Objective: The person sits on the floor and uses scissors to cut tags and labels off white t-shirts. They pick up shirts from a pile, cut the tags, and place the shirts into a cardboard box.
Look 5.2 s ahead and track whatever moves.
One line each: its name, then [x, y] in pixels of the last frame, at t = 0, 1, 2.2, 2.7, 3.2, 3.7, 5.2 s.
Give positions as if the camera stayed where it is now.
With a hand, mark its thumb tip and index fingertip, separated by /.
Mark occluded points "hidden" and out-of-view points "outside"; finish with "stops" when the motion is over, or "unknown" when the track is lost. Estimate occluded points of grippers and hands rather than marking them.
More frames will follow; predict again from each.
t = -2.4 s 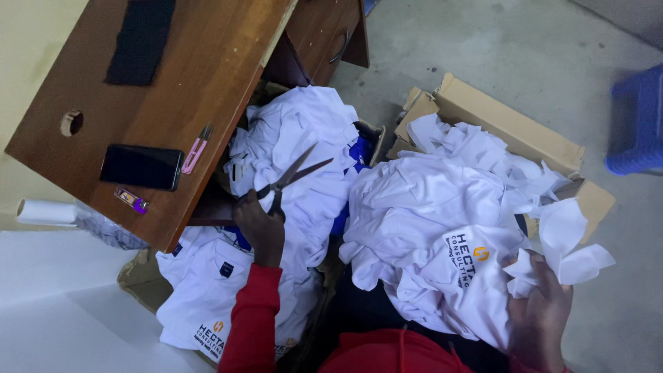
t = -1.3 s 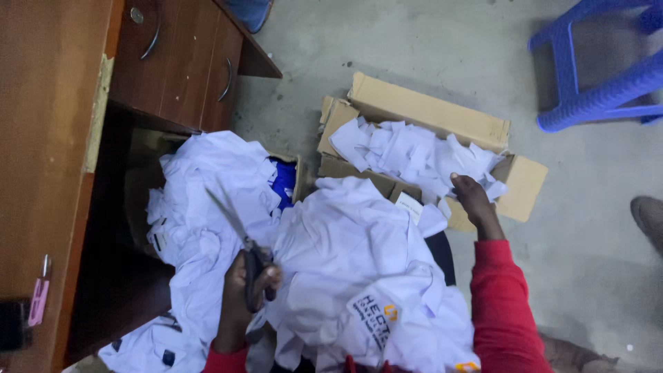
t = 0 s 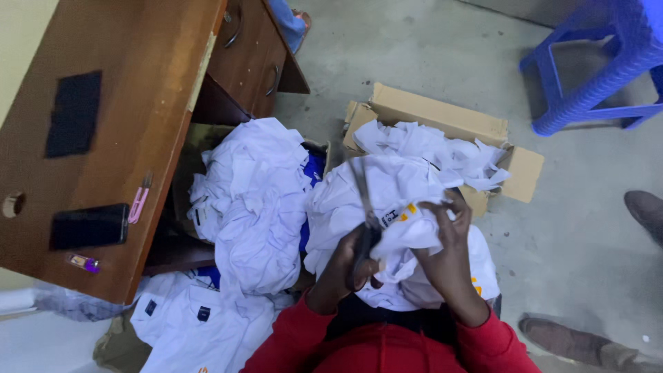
black-handled scissors: [370, 220] [379, 194] [371, 242] [347, 207] [344, 207] [340, 207] [374, 200]
white embroidery backing piece: hidden [407, 239] [428, 219] [391, 206] [384, 222] [382, 225] [439, 236]
left hand: [389, 269]/[383, 237] [391, 225]/[382, 207] [404, 283]/[394, 261] [381, 248]/[360, 217] [378, 237]/[361, 217] [372, 244]/[359, 227] [386, 234]/[372, 211]
right hand: [406, 242]/[418, 212] [443, 251]/[435, 221] [428, 234]/[408, 241] [376, 252]/[374, 230] [377, 240]/[410, 196] [372, 235]/[399, 218] [447, 240]/[445, 239]

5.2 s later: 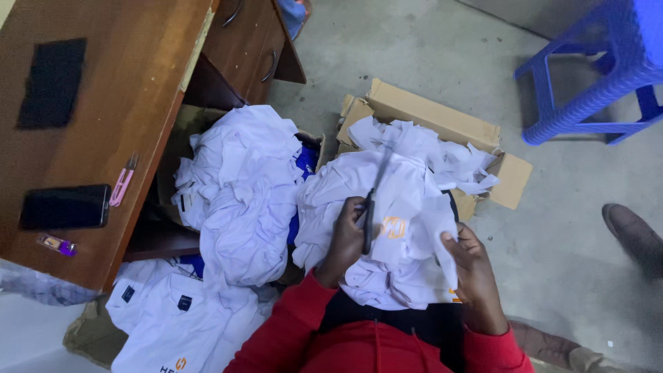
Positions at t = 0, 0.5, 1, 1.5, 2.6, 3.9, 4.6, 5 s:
black-handled scissors: [372, 199] [436, 283] [367, 268] [357, 281] [345, 240] [352, 279] [366, 253] [337, 231]
white t-shirt with Hecta logo: [388, 238] [386, 232] [395, 246] [392, 247] [388, 241] [372, 228] [369, 228] [372, 222]
white embroidery backing piece: [435, 238] [416, 225] [443, 257] [429, 262] [431, 263] [397, 257] [395, 256] [388, 257]
left hand: [382, 234]/[370, 210] [421, 300]/[420, 283] [357, 308]/[360, 291] [340, 322]/[341, 302] [349, 288]/[349, 269] [343, 317]/[347, 307] [366, 296]/[369, 260] [350, 269]/[343, 256]
right hand: [443, 243]/[441, 242] [438, 238]/[397, 234] [437, 246]/[440, 249] [412, 258]/[414, 246] [451, 272]/[433, 247] [422, 212]/[404, 203] [407, 227]/[396, 220] [398, 242]/[390, 240]

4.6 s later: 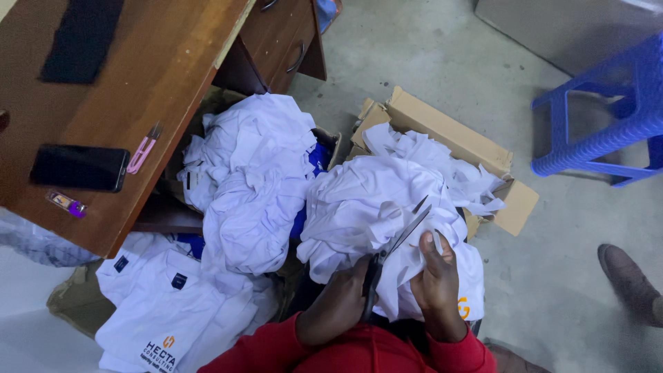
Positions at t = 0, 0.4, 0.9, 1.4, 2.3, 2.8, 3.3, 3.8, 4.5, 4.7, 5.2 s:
black-handled scissors: [380, 258] [353, 232] [380, 193] [179, 175] [308, 165] [334, 175] [420, 204] [441, 288] [364, 210] [314, 181] [277, 155]
white t-shirt with Hecta logo: [385, 233] [386, 228] [398, 222] [208, 180] [241, 192] stops
white t-shirt with orange sleeve logo: [466, 282] [466, 282] [466, 282] [466, 282] [466, 282] [466, 282] [426, 253] [425, 225] [428, 235] [414, 216] [435, 239]
white embroidery backing piece: [404, 264] [395, 264] [413, 302] [417, 293] [491, 190] [490, 210] stops
left hand: [375, 301]/[382, 265] [362, 272]/[356, 258] [390, 226]/[376, 195] [184, 208]/[158, 187] [325, 194]/[307, 182] [352, 210]/[339, 192] [408, 233]/[402, 201] [421, 326]/[426, 279] [386, 241]/[373, 216] [339, 216]/[329, 195] [293, 210]/[297, 167]
right hand: [428, 237]/[415, 228] [413, 250]/[404, 248] [440, 276]/[434, 277] [423, 267]/[418, 265] [519, 186]/[511, 189] [479, 195]/[471, 195] [454, 274]/[464, 276] [454, 225]/[428, 223] [442, 207]/[427, 192] [468, 231]/[481, 222] [562, 288]/[555, 275]

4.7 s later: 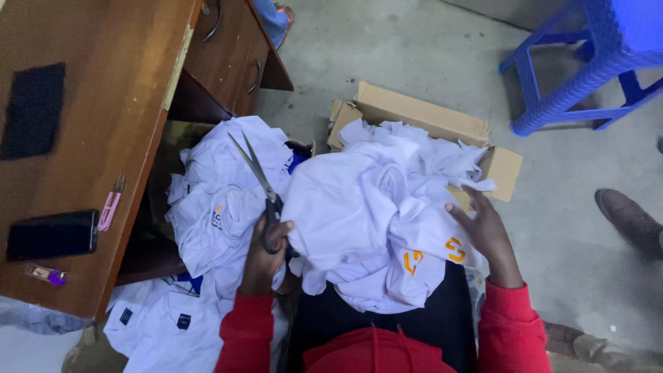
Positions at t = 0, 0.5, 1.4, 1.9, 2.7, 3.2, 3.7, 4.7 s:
black-handled scissors: [272, 198] [232, 180] [366, 223] [325, 214] [346, 201] [335, 198] [376, 209] [373, 221]
white t-shirt with orange sleeve logo: [368, 212] [388, 228] [374, 237] [377, 234] [370, 239] [368, 233] [370, 238] [369, 238]
white embroidery backing sheet: hidden hidden hidden hidden [383, 256] [423, 197] [422, 251] [411, 232]
left hand: [304, 226]/[292, 208] [260, 231]/[257, 187] [391, 262]/[378, 238] [361, 257]/[351, 230] [360, 238]/[367, 225] [361, 230]/[353, 214] [398, 254]/[386, 233] [404, 268]/[391, 238]
right hand: [443, 211]/[455, 199] [541, 247]/[534, 236] [407, 281]/[403, 270] [391, 262]/[386, 274] [409, 257]/[412, 250] [441, 242]/[444, 243] [428, 273]/[433, 237] [399, 250]/[404, 250]

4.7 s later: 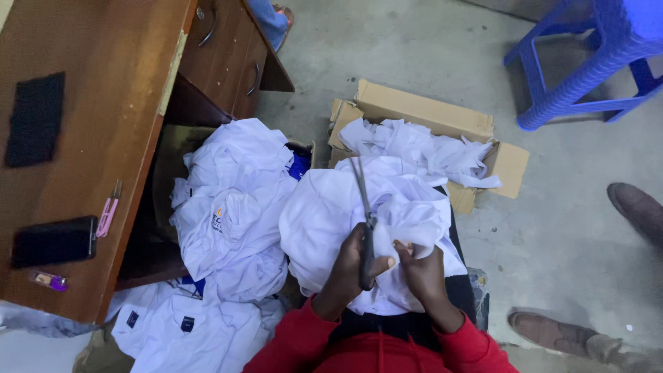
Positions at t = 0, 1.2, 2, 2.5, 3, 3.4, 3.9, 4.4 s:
black-handled scissors: [369, 220] [407, 209] [436, 242] [386, 206] [402, 215] [377, 199] [382, 253] [366, 275]
white embroidery backing sheet: [409, 230] [424, 250] [444, 264] [430, 283] [434, 240] [409, 266] [426, 244] [428, 243]
left hand: [400, 267]/[388, 237] [407, 242]/[395, 218] [428, 276]/[419, 245] [400, 248]/[387, 217] [413, 255]/[400, 221] [398, 239]/[386, 217] [380, 293]/[377, 264] [358, 314]/[357, 300]
right hand: [398, 248]/[403, 247] [437, 269]/[431, 260] [454, 283]/[440, 265] [445, 271]/[438, 288] [432, 249]/[428, 255] [416, 257]/[401, 260] [439, 239]/[427, 226] [435, 231]/[422, 219]

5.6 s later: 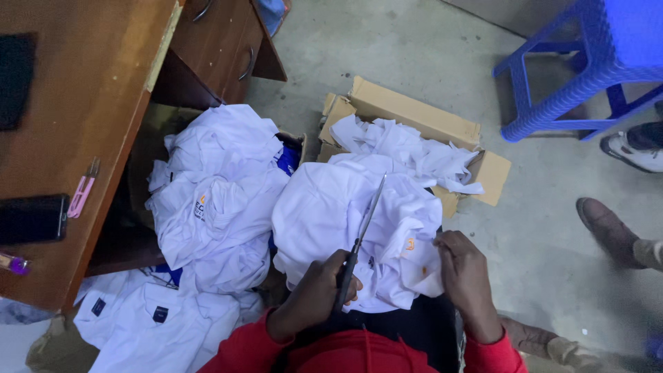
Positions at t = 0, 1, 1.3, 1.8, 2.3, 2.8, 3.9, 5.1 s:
black-handled scissors: [357, 243] [372, 222] [372, 222] [371, 224] [376, 220] [359, 233] [368, 256] [330, 207]
white embroidery backing sheet: [425, 267] [397, 266] [394, 285] [418, 219] [407, 245] [411, 196] [412, 196] [463, 221]
left hand: [355, 288]/[357, 278] [394, 267]/[381, 244] [388, 261]/[380, 237] [382, 261]/[370, 232] [379, 256]/[373, 227] [360, 277]/[366, 247] [368, 298]/[366, 284] [320, 235]/[308, 208]
right hand: [444, 263]/[439, 256] [399, 289]/[394, 247] [410, 278]/[404, 257] [421, 235]/[414, 245] [384, 267]/[403, 256] [415, 223]/[402, 211] [414, 219]/[396, 203] [464, 244]/[461, 239]

